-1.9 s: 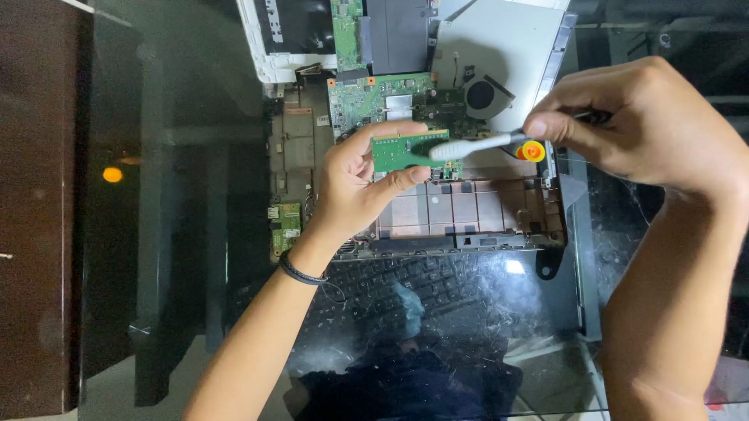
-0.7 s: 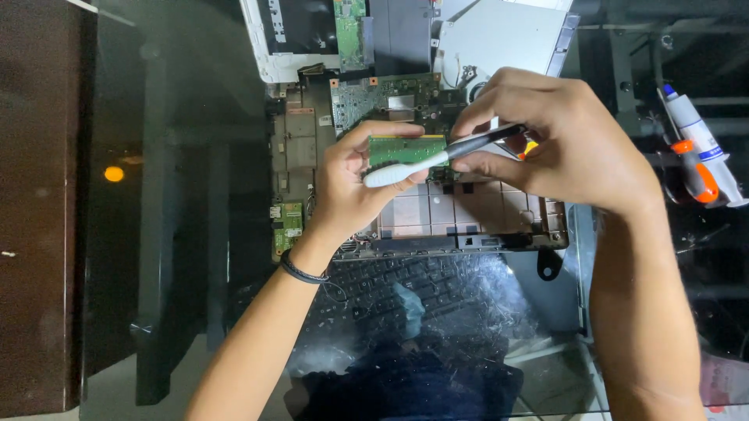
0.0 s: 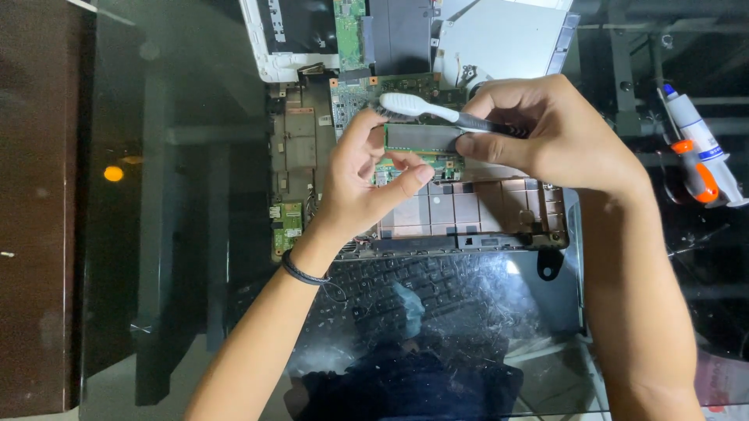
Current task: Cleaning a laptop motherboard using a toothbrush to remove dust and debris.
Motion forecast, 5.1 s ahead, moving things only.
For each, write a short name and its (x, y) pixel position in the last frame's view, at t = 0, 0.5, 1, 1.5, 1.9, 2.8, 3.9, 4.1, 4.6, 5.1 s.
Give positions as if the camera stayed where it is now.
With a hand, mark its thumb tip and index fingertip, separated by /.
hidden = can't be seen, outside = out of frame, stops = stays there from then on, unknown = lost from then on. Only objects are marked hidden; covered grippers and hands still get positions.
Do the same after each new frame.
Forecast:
white and black toothbrush: (458, 118) (452, 119) (468, 146) (462, 154) (477, 136) (452, 91) (463, 147) (470, 135) (470, 139) (470, 153)
green RAM module: (423, 139) (421, 146) (415, 144) (415, 150) (415, 154) (413, 149) (417, 151) stops
left hand: (426, 171)/(401, 134) (424, 165)/(418, 125) (422, 168)/(419, 131) (414, 173)/(421, 139) (422, 173)/(422, 132) (407, 167)/(413, 128) (430, 173)/(430, 129) (433, 178)/(428, 133) stops
right hand: (457, 146)/(461, 149) (453, 147)/(450, 152) (486, 148)/(476, 131) (481, 152)/(485, 149) (496, 136)/(495, 130) (442, 132)/(440, 142) (475, 151)/(478, 143) (480, 141)/(490, 135) (481, 143)/(490, 136) (484, 158)/(484, 148)

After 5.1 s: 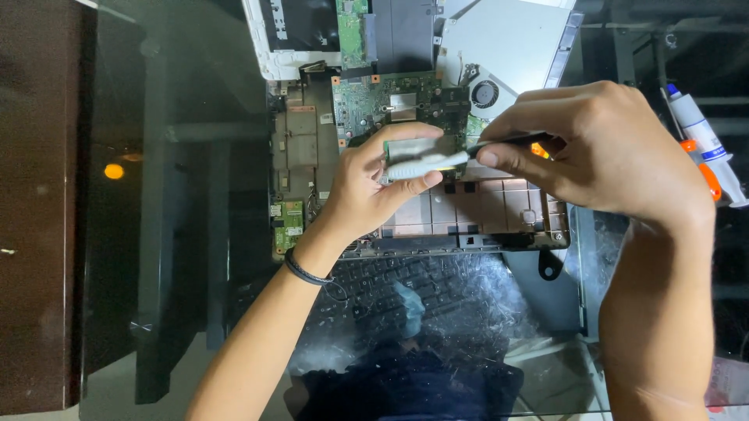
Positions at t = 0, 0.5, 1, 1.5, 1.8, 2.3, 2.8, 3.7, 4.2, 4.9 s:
white and black toothbrush: (472, 152) (471, 145) (487, 152) (524, 145) (491, 146) (509, 144) (544, 128) (530, 126) (481, 125) (510, 67)
green RAM module: (419, 153) (421, 152) (420, 152) (415, 154) (422, 154) (417, 149) (418, 150) (412, 148) (421, 155) (471, 111)
left hand: (437, 182)/(434, 134) (434, 177)/(434, 132) (435, 179)/(433, 132) (430, 173)/(430, 132) (434, 178)/(432, 135) (428, 175)/(424, 130) (428, 173)/(425, 131) (425, 173)/(419, 128) (429, 181)/(420, 134) (425, 164)/(391, 93)
right hand: (486, 158)/(486, 148) (483, 148)/(490, 140) (498, 162)/(500, 148) (536, 156)/(525, 138) (498, 156)/(492, 145) (516, 155)/(515, 149) (556, 136)/(549, 127) (538, 134)/(531, 127) (486, 174)/(478, 109) (503, 84)/(516, 51)

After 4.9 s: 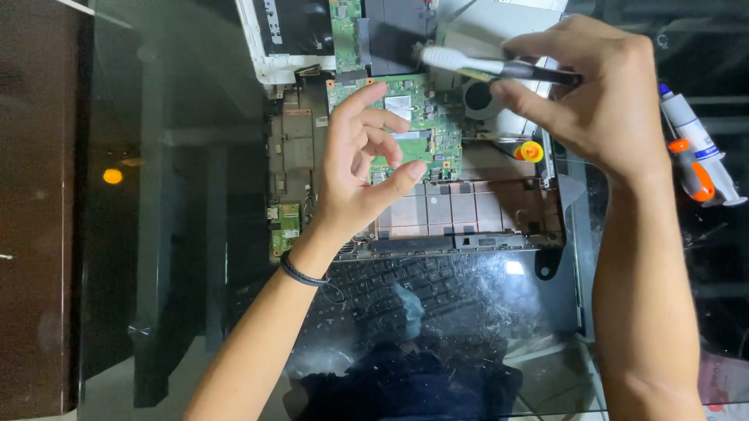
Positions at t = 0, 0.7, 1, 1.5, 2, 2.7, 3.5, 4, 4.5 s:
white and black toothbrush: (502, 69) (540, 67) (540, 114) (511, 136) (519, 124) (479, 109) (462, 143) (475, 145) (482, 141)
green RAM module: (461, 112) (499, 78) (509, 131) (491, 152) (487, 161) stops
left hand: (419, 166)/(384, 95) (381, 147)/(358, 121) (381, 151)/(359, 124) (373, 147)/(357, 128) (315, 127)/(301, 106) (332, 126)/(329, 103) (346, 122)/(322, 72) (348, 131)/(328, 64) (335, 125)/(347, 89)
right hand: (495, 86)/(507, 53) (528, 97)/(533, 66) (552, 152)/(542, 111) (520, 167)/(525, 147) (528, 159)/(524, 124) (473, 137)/(478, 143) (486, 144)/(487, 138) (508, 142)/(510, 136) (511, 141)/(525, 135)

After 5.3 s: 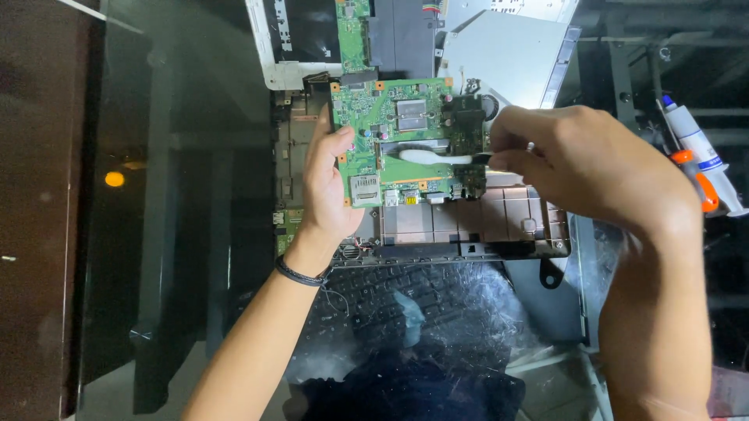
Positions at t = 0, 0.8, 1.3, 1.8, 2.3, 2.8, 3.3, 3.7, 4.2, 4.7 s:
white and black toothbrush: (474, 159) (464, 158) (458, 159) (449, 160) (456, 157) (458, 162) (501, 152) (464, 148) (509, 149) (506, 149)
right hand: (504, 162)/(508, 160) (489, 159)/(501, 154) (483, 158)/(488, 157) (478, 162)/(480, 155) (479, 154)/(480, 151) (485, 162)/(479, 157) (530, 152)/(530, 147) (494, 144)/(500, 142) (541, 148)/(549, 146) (536, 147)/(541, 144)

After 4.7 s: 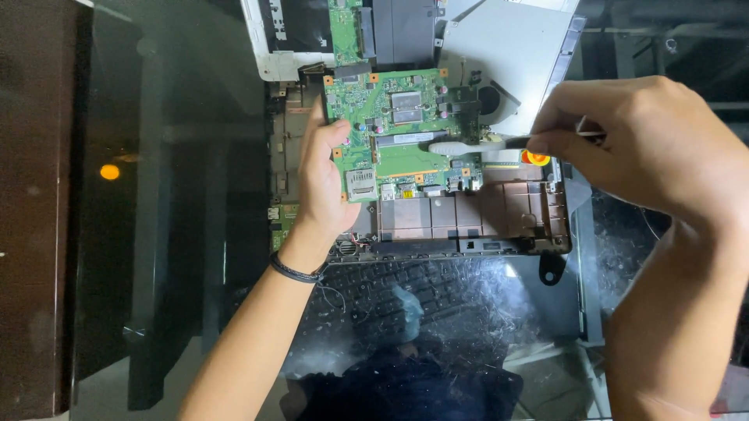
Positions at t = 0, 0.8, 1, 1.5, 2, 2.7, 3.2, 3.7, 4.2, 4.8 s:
white and black toothbrush: (508, 144) (476, 143) (477, 143) (496, 143) (513, 146) (516, 150) (512, 139) (467, 144) (451, 154) (515, 147)
right hand: (539, 143)/(543, 139) (505, 141)/(505, 134) (502, 141)/(506, 137) (523, 142)/(522, 142) (543, 147)/(542, 142) (545, 145)/(548, 142) (541, 137)/(543, 127) (491, 142)/(495, 137) (476, 155)/(484, 149) (544, 151)/(547, 148)

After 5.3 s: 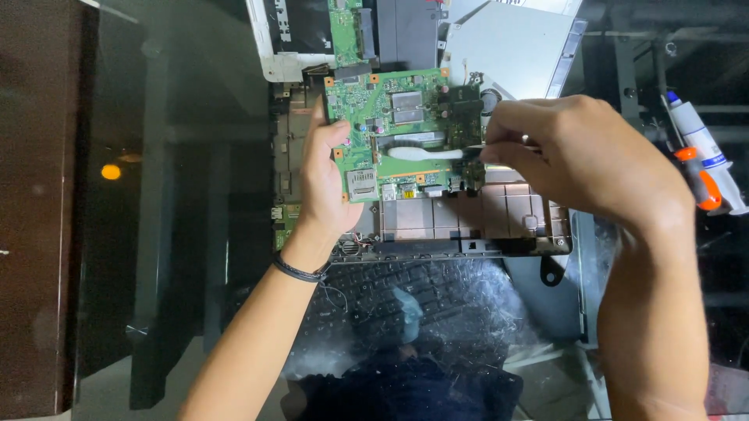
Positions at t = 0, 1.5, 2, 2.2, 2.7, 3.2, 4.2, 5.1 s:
white and black toothbrush: (466, 153) (545, 123) (534, 132) (535, 138) (536, 123) (529, 148) (479, 170) (450, 176)
right hand: (490, 153)/(499, 154) (579, 117)/(572, 116) (562, 121)/(558, 117) (564, 132)/(555, 127) (568, 119)/(562, 113) (563, 144)/(546, 142) (505, 169)/(498, 170) (474, 169)/(471, 167)

